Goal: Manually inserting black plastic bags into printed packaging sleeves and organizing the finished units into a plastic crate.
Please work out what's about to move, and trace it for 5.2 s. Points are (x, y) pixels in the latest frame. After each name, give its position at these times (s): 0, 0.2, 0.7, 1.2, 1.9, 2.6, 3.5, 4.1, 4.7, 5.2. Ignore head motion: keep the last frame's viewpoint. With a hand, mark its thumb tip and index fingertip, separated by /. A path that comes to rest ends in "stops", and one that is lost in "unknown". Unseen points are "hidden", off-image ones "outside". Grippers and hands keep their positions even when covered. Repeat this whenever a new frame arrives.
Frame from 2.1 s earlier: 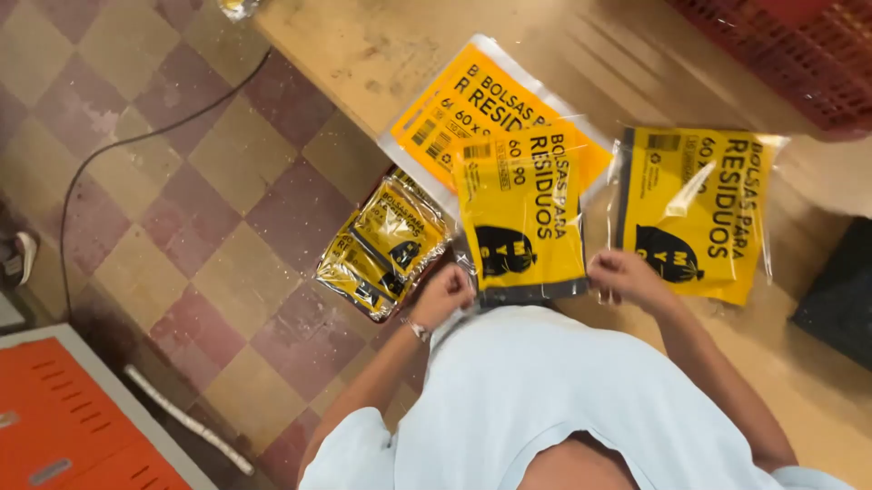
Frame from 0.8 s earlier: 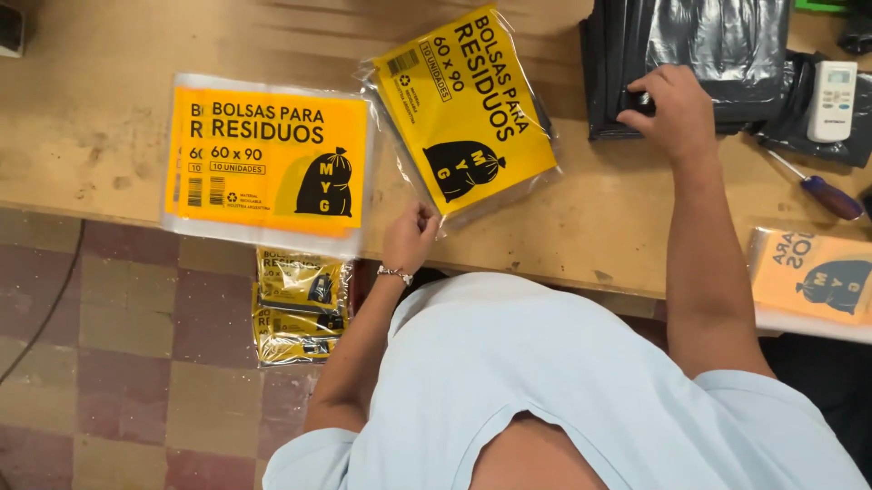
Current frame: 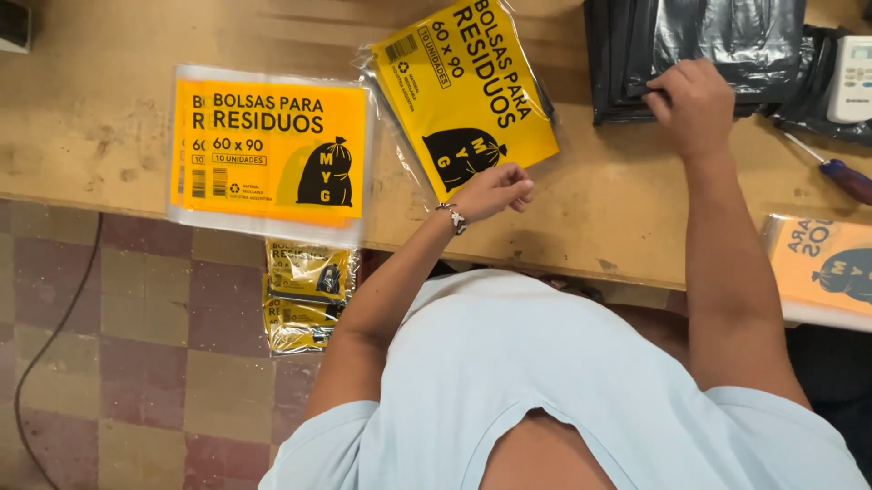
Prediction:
folded black plastic bags: (722, 38) (669, 67) (504, 199) (435, 176) (388, 180) (372, 170) (363, 167) (209, 215) (361, 156) (361, 189)
yellow printed packaging sleeve: (286, 147) (286, 147) (286, 147) (286, 147) (233, 151) (128, 95) outside stops
yellow printed packaging sleeve: hidden hidden hidden hidden hidden (255, 150) (215, 149) (103, 121) (215, 107) (238, 117)
stack of yellow printed sleeves: (270, 155) (270, 155) (270, 155) (270, 155) (270, 155) (224, 168) (91, 174) stops
left hand: (532, 183)/(529, 190) (525, 150)/(538, 171) (481, 174)/(485, 156) (323, 163)/(321, 186) (330, 182)/(304, 156) (253, 107)/(234, 84) (280, 134)/(268, 141) (60, 190)/(79, 200) (282, 169)/(287, 158) (307, 153)/(301, 158)
right hand: (654, 86)/(656, 89) (620, 113)/(618, 118) (554, 186)/(559, 174) (467, 156)/(465, 145) (423, 164)/(426, 146) (416, 154)/(418, 136) (407, 144)/(410, 125) (236, 178)/(232, 166) (405, 137)/(406, 120) (411, 163)/(406, 148)

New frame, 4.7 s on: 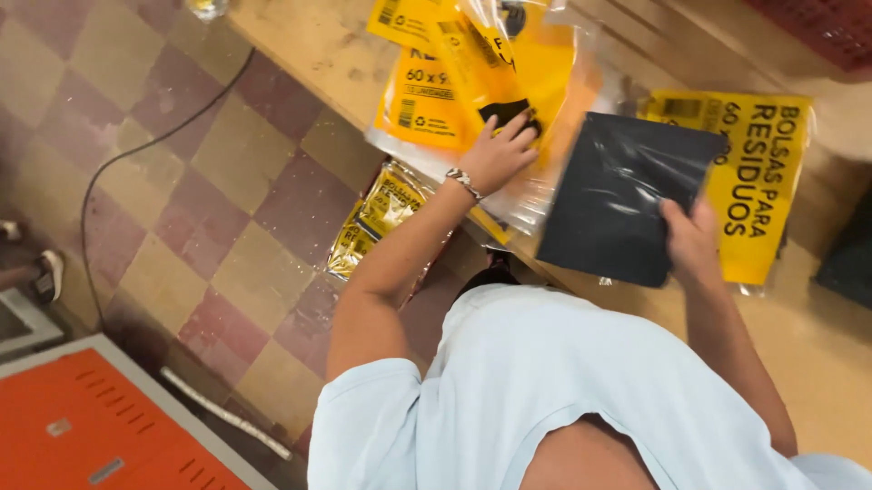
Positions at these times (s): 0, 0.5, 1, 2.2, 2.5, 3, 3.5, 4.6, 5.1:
folded black plastic bags: (629, 200) (599, 224) (601, 224) (575, 220) (552, 200) (547, 201) (547, 201) (673, 139) hidden
yellow printed packaging sleeve: (501, 68) (495, 79) (495, 84) (487, 93) (491, 87) (483, 90) (522, 93) (678, 99) (716, 180)
left hand: (521, 156)/(532, 149) (533, 147)/(524, 148) (528, 142)/(526, 145) (546, 155)/(541, 137) (533, 167)/(539, 143) (475, 193)/(458, 204) (477, 189)/(467, 192) (542, 116)/(513, 114) (632, 263)/(628, 251)
right hand: (667, 200)/(671, 182) (643, 221)/(647, 204) (646, 218)/(647, 200) (605, 210)/(600, 188) (572, 179)/(573, 150) (587, 104)/(586, 101) (602, 150)/(603, 151) (785, 157)/(790, 157) (774, 257)/(775, 265)

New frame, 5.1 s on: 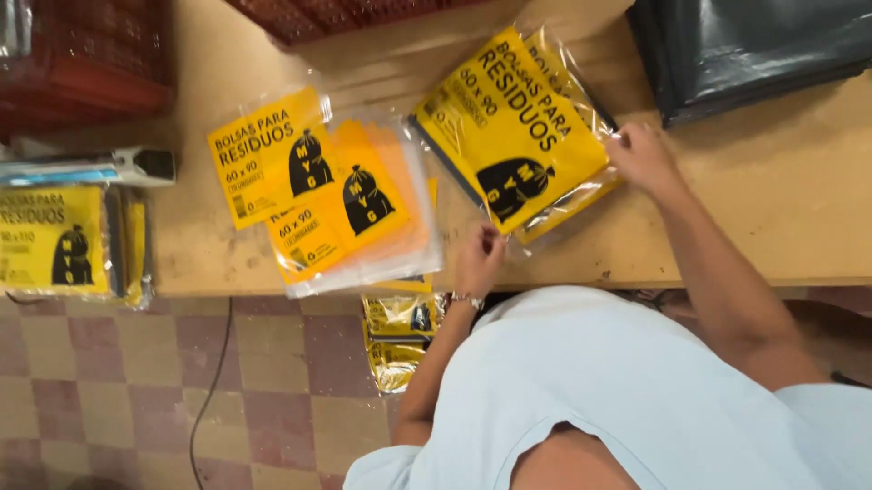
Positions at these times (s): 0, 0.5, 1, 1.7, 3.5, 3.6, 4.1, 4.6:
yellow printed packaging sleeve: (272, 155) (272, 155) (272, 155) (272, 155) (272, 155) (272, 155) (272, 155) (289, 165)
yellow printed packaging sleeve: (511, 133) (547, 134) (549, 135) (547, 165) hidden hidden hidden hidden
left hand: (503, 239)/(496, 233) (493, 85)/(471, 84) (515, 97)/(501, 84) (500, 144)/(504, 112) (291, 284)/(283, 289) (297, 279)/(283, 288) (284, 220)/(260, 231) (248, 197)/(242, 206)
right hand: (606, 144)/(619, 146) (631, 141)/(631, 141) (639, 140)/(640, 129) (601, 155)/(645, 115) (314, 47)/(285, 26) (317, 89)/(286, 74) (335, 215)/(308, 208) (338, 232)/(308, 220)

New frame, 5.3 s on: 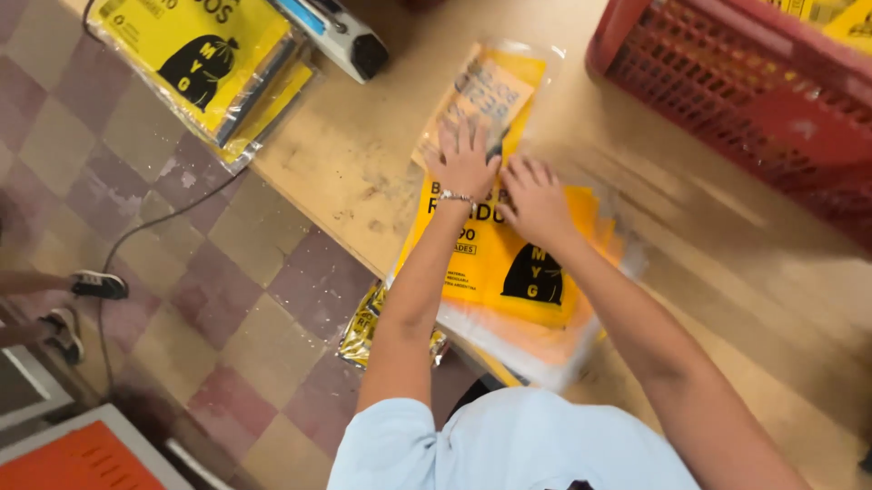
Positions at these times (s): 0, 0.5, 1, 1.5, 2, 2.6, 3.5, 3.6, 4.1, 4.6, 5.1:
yellow printed packaging sleeve: (484, 109) (512, 78) stops
folded black plastic bags: hidden outside outside outside (711, 445) (701, 417) (510, 346) (492, 342) (522, 378) (788, 446) (796, 469)
yellow printed packaging sleeve: (497, 252) (497, 252) (497, 252) (497, 252) (497, 252) (502, 258) (380, 294) (378, 292) (541, 306) (608, 309) (624, 326)
yellow printed packaging sleeve: hidden hidden hidden hidden hidden hidden (548, 313) (548, 313) (548, 313) (548, 313) (505, 297)
left hand: (500, 153)/(483, 122) (556, 163)/(542, 135) (589, 354)/(594, 317) (699, 385)/(694, 374) (659, 359)/(649, 355) (561, 289)/(554, 298) (327, 287)/(334, 302) (321, 293)/(333, 286) (578, 377)/(586, 375) (642, 401)/(660, 403) (508, 287)/(523, 253)
right hand: (495, 205)/(503, 170) (778, 374)/(784, 351) outside (731, 474)/(749, 487) (742, 451)/(744, 435) (750, 433)/(738, 401) (549, 347)/(535, 316) (522, 338)/(505, 306) (533, 324)/(521, 295) outside/(811, 476) outside

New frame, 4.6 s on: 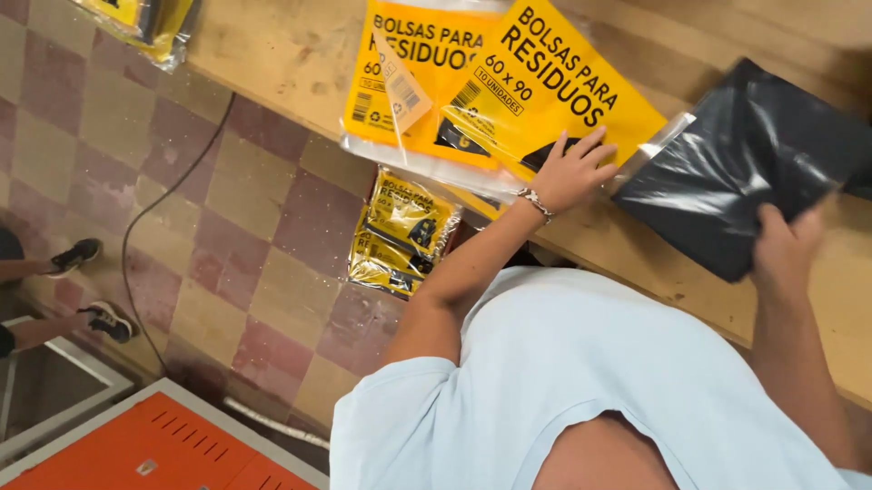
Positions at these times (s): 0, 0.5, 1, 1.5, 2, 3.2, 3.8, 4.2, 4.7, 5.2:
folded black plastic bags: (743, 166) (750, 182) (727, 177) (769, 183) (741, 192) (668, 211) (642, 263) hidden hidden hidden
yellow printed packaging sleeve: (552, 98) (568, 107) (566, 103) (586, 111) (608, 64) (668, 54) (658, 175) outside (714, 107) (739, 165)
folded black plastic bags: hidden hidden hidden hidden hidden outside outside outside outside (797, 203)
yellow printed packaging sleeve: (422, 79) (427, 84) (426, 94) (434, 96) stops
left hand: (596, 172)/(612, 167) (444, 99)/(449, 54) (428, 86)/(421, 89) (430, 95)/(436, 72) (632, 127)/(627, 68) (636, 168)/(622, 142) (566, 249)/(566, 249) (675, 136)/(657, 153) (609, 200)/(601, 200) (710, 166)/(682, 159)
right hand: (767, 206)/(769, 190) (770, 207)/outside (519, 162)/(522, 110) (683, 174)/(709, 155) (746, 217)/(763, 230) (714, 146)/(724, 146) (692, 263)/(691, 276) outside outside (686, 245)/(694, 243)

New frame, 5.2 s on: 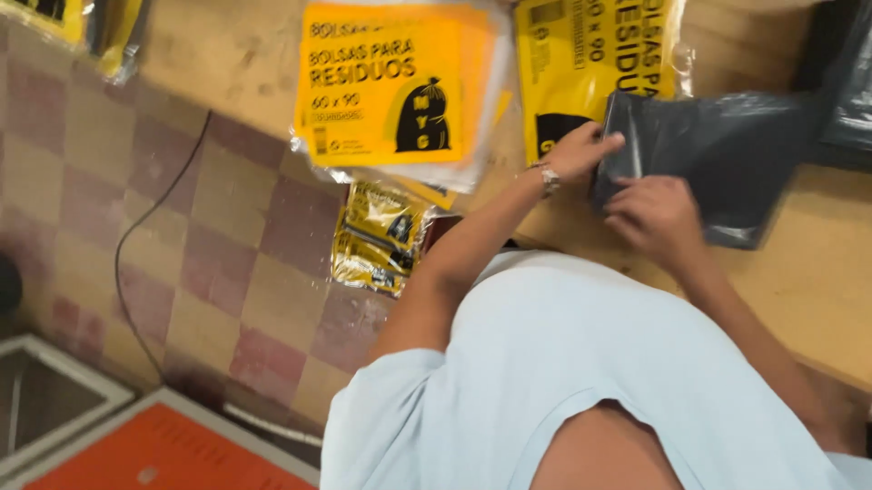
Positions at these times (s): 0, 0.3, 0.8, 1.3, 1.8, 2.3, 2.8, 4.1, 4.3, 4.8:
folded black plastic bags: (702, 166) (601, 196) (613, 183) (713, 211) (669, 198) (678, 195) (673, 189) (581, 182) (581, 182) (581, 246)
yellow printed packaging sleeve: (381, 95) (381, 95) (371, 84) (578, 29) (572, 31) (570, 28) (569, 21) (614, 34) (613, 41) (598, 161)
left hand: (627, 137)/(609, 134) (584, 160)/(587, 144) (420, 88)/(428, 97) (606, 138)/(597, 105) (597, 95)/(591, 111) (603, 108)/(597, 106) (597, 100)/(589, 103) (511, 152)/(501, 150) (525, 126)/(509, 135) (511, 242)/(504, 247)
right hand: (604, 214)/(610, 211) (632, 174)/(640, 141) (654, 170)/(655, 162) (767, 221)/(772, 209) (719, 212)/(724, 191) (734, 209)/(734, 188) (726, 199)/(729, 173) (660, 125)/(668, 133) (667, 127)/(667, 128) (642, 247)/(645, 250)

